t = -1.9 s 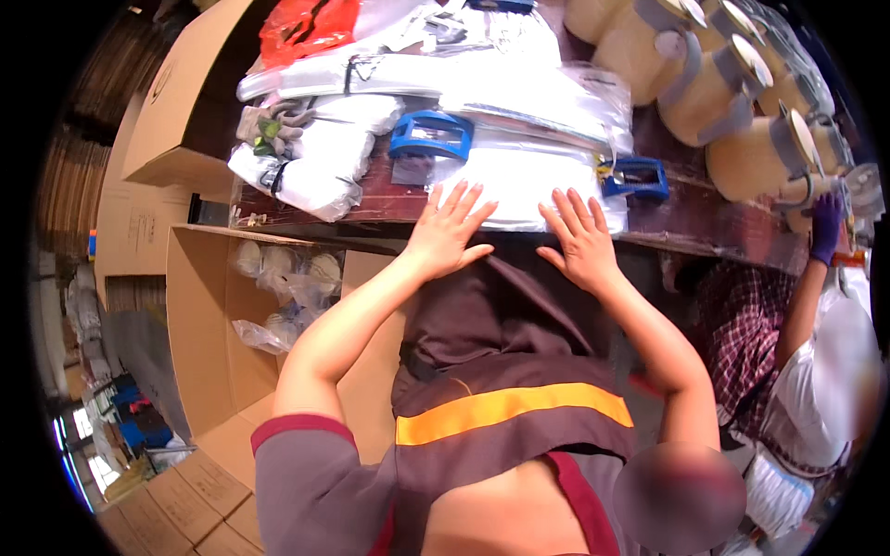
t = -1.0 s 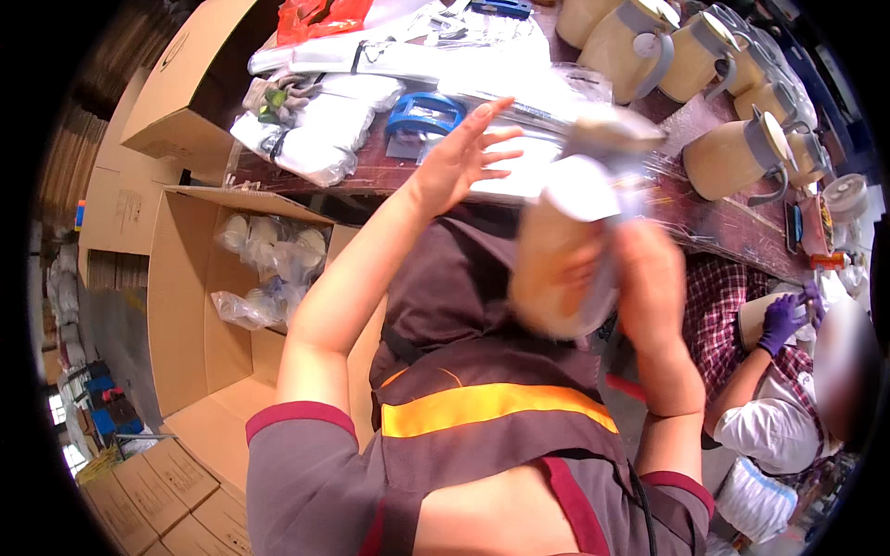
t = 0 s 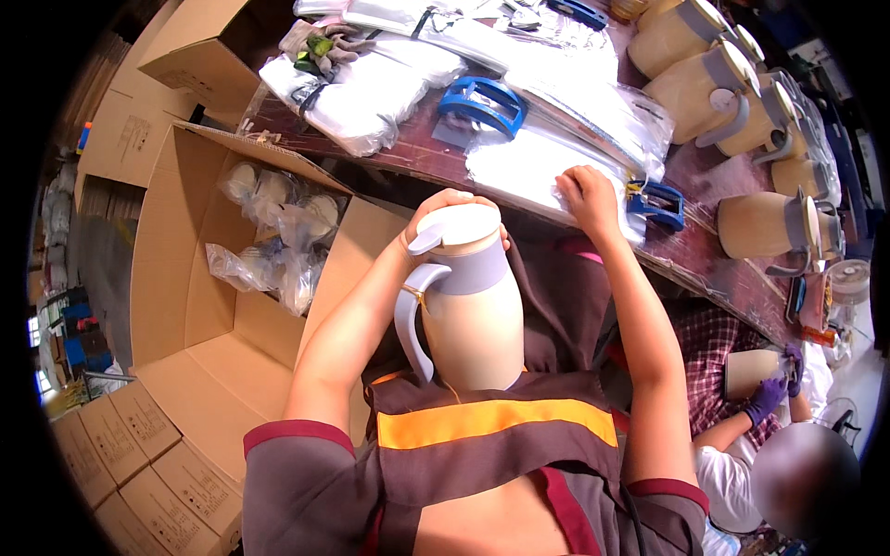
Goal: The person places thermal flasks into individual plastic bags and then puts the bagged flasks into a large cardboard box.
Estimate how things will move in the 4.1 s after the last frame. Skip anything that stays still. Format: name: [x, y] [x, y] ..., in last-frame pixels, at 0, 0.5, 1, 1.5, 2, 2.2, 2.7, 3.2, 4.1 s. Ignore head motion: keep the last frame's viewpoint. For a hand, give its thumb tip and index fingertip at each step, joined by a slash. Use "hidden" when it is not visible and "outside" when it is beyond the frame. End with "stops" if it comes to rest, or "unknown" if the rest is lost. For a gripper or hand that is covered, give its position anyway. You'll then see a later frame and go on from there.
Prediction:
cream thermal flask with grey handle: [470, 303] [512, 317] [508, 312] [481, 318] [508, 323] stops
clear plastic bag: [540, 174] [553, 134] [549, 235] [496, 209] [505, 147] [506, 141] [510, 142] [503, 132] [514, 268]
left hand: [466, 195]/[497, 213] [560, 198]/[554, 164] [461, 294]/[466, 283] [457, 219]/[456, 215] [498, 164]/[495, 161] [518, 170]/[518, 170] [509, 167]/[510, 165] [514, 155]/[517, 151] [441, 378]/[449, 362]
right hand: [559, 179]/[567, 181] [577, 180]/[570, 178] [533, 369]/[543, 367] [543, 314]/[544, 313] [550, 211]/[550, 193] [544, 223]/[537, 210] [549, 224]/[545, 208] [550, 223]/[543, 208] [527, 413]/[528, 407]

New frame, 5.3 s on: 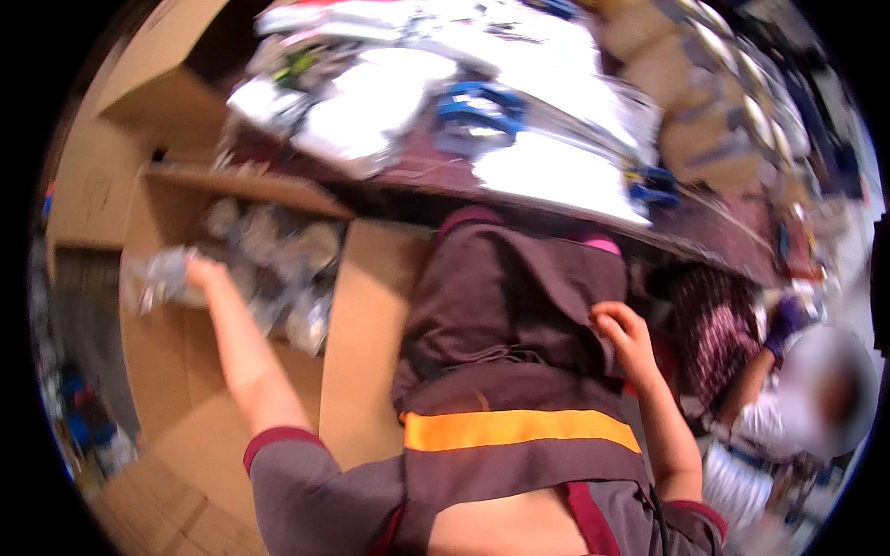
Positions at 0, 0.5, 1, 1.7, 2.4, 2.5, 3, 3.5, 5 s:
cream thermal flask with grey handle: [188, 282] [214, 277] [213, 294] [213, 294] [213, 294] [213, 294] [213, 294] hidden hidden
cream thermal flask with grey handle: [709, 142] [709, 142] [732, 233] [510, 319] [537, 333] [537, 333] [519, 320] [339, 328] [246, 337]
cream thermal flask with grey handle: [667, 72] [667, 72] [667, 72] [667, 72] [667, 72] [667, 72] [667, 72] hidden [496, 341]
clear plastic bag: [170, 281] [202, 275] [207, 293] [207, 293] [207, 293] [207, 293] [207, 293] hidden hidden
clear plastic bag: hidden hidden [601, 187] [548, 172] [565, 176] [569, 173] [519, 270] [305, 302] [230, 336]
left hand: [193, 245]/[196, 248] [214, 257]/[221, 250] [400, 145]/[419, 112] [484, 203]/[519, 224] [540, 200]/[546, 202] [514, 190]/[529, 191] [453, 322]/[465, 311] [264, 310]/[270, 317] [470, 225]/[508, 244]
right hand: [602, 322]/[596, 317] [716, 176]/[718, 172] [765, 251]/[748, 234] [559, 175]/[564, 171] [567, 200]/[555, 200] [593, 212]/[583, 209] [536, 406]/[538, 397] [536, 372]/[529, 362] [570, 223]/[580, 192]

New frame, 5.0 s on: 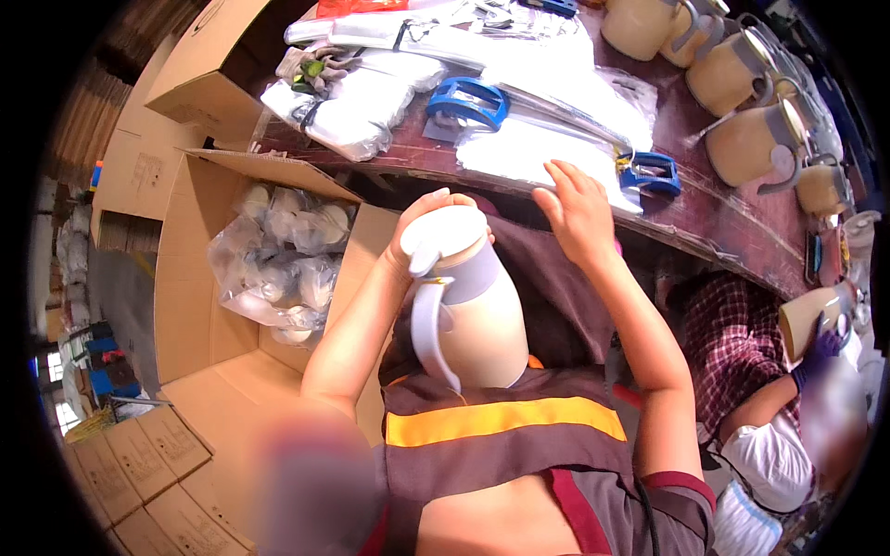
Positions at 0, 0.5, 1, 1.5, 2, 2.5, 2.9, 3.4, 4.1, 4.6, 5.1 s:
cream thermal flask with grey handle: [470, 303] [466, 299] [497, 299] [491, 298] [487, 303] [492, 304] [319, 273] [286, 336] stops
cream thermal flask with grey handle: [752, 145] [752, 145] [752, 145] [752, 145] [752, 145] [752, 145] [752, 145] [752, 145] [651, 46] [468, 311] [461, 306]
clear plastic bag: [528, 156] [526, 156] [529, 162] [492, 203] [470, 234] [477, 265] [293, 274] [270, 333] [273, 341] stops
left hand: [443, 188]/[474, 205] [446, 193]/[471, 204] [486, 185]/[489, 183] [465, 248]/[465, 229] [455, 263]/[438, 226] [445, 326]/[446, 300] [255, 234]/[260, 250] [276, 302]/[285, 300] [293, 217]/[298, 204] [413, 193]/[462, 218] [418, 200]/[459, 210]
right hand: [540, 192]/[554, 164] [576, 134]/[570, 144] [563, 191]/[554, 191] [487, 316]/[482, 315] [478, 376]/[469, 367] [539, 387]/[526, 382] [524, 383]/[512, 367] [593, 287]/[589, 272] [673, 58]/[671, 65] [544, 200]/[556, 175] [544, 167]/[547, 171]

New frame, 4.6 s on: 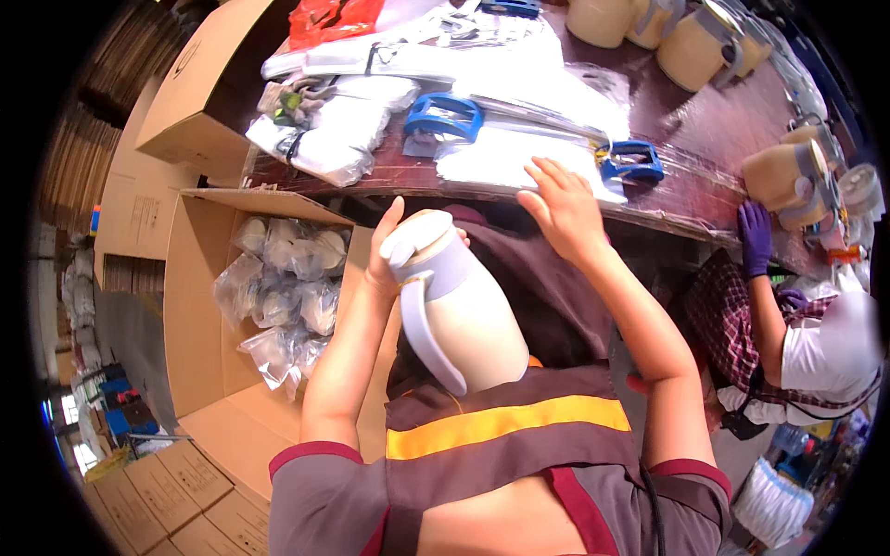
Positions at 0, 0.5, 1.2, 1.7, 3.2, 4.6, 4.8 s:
cream thermal flask with grey handle: [463, 306] [459, 304] [473, 309] [482, 309] [418, 302] [252, 306] [252, 306]
cream thermal flask with grey handle: [602, 18] [602, 18] [602, 18] [602, 18] [602, 18] outside outside
clear plastic bag: [512, 160] [510, 161] [514, 160] [616, 77] [389, 286] [241, 320] [241, 320]
left hand: [401, 199]/[449, 217] [407, 205]/[447, 211] [482, 210]/[491, 178] [492, 209]/[487, 168] [349, 250]/[353, 263] [251, 279]/[250, 274] [306, 176]/[309, 164]
right hand: [526, 192]/[536, 168] [526, 164]/[530, 168] [518, 197]/[519, 191] [691, 88]/[678, 89] [485, 404]/[473, 388] [622, 5]/[628, 7] outside

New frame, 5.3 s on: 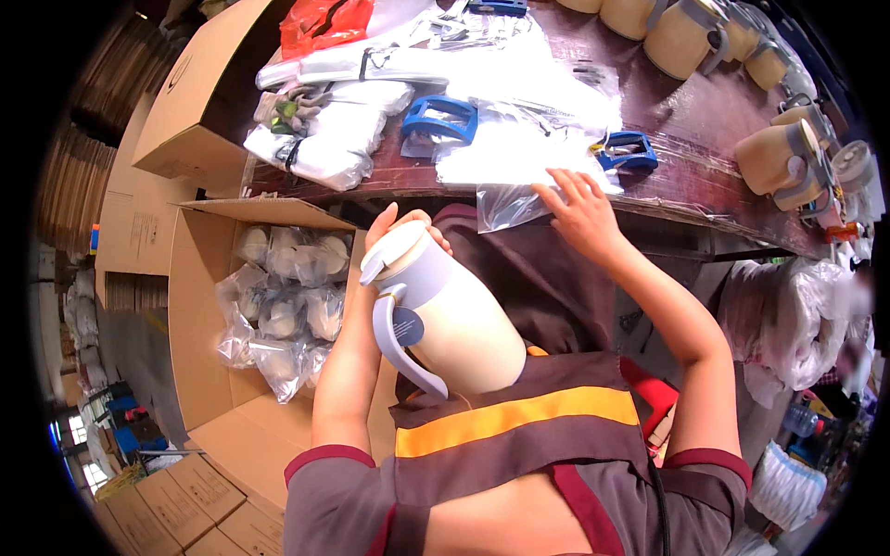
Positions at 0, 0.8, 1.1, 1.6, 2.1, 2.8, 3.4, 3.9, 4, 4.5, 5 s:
cream thermal flask with grey handle: [452, 317] [456, 317] [455, 319] [475, 304] [475, 304] [475, 304] [470, 316] [390, 337] [305, 357] [314, 413] [298, 413]
clear plastic bag: [528, 174] [526, 174] [514, 171] [495, 155] [495, 154] [499, 178] [469, 269] [383, 300] [285, 339] [301, 418] [285, 417]
left hand: [394, 204]/[424, 225] [438, 194]/[462, 218] [474, 205]/[481, 217] [489, 190]/[486, 190] [481, 185]/[480, 183] [455, 219]/[448, 193] [442, 292]/[443, 277] [349, 259]/[350, 258] [248, 315]/[258, 317] [316, 401]/[327, 395] [319, 388]/[324, 398]
right hand: [556, 212]/[549, 197] [546, 242]/[550, 240] [528, 198]/[536, 209] [508, 185]/[504, 187] [512, 190]/[511, 196] [579, 223]/[575, 226] [525, 353]/[526, 346] [478, 398]/[469, 389] [489, 372]/[483, 365] [517, 305]/[509, 300] [682, 54]/[699, 46]

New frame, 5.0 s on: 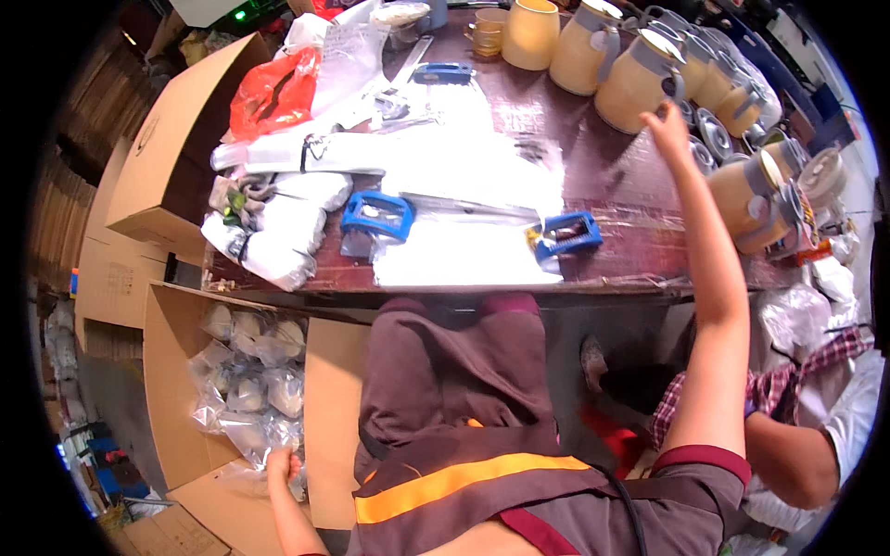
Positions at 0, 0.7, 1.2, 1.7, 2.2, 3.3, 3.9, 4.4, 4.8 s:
cream thermal flask with grey handle: [637, 85] [476, 282] [405, 403] [406, 397] [434, 394] [341, 413] [245, 464] [262, 468] [250, 456]
clear plastic bag: hidden hidden [452, 252] [451, 251] [414, 260] [322, 401] [237, 466] [258, 472] [248, 461]
left hand: [290, 449]/[294, 458] [343, 252]/[378, 233] [339, 303]/[386, 318] [358, 297]/[395, 303] [432, 292]/[430, 273] [304, 368]/[305, 365] [256, 452]/[262, 445] [256, 442]/[249, 443] [287, 416]/[278, 405]
right hand: [643, 112]/[663, 100] [532, 273]/[506, 263] [448, 272]/[456, 265] [468, 270]/[476, 268] [441, 274]/[431, 279] [443, 472]/[437, 469] [439, 435]/[431, 432] [574, 194]/[577, 182] [585, 47]/[603, 34]

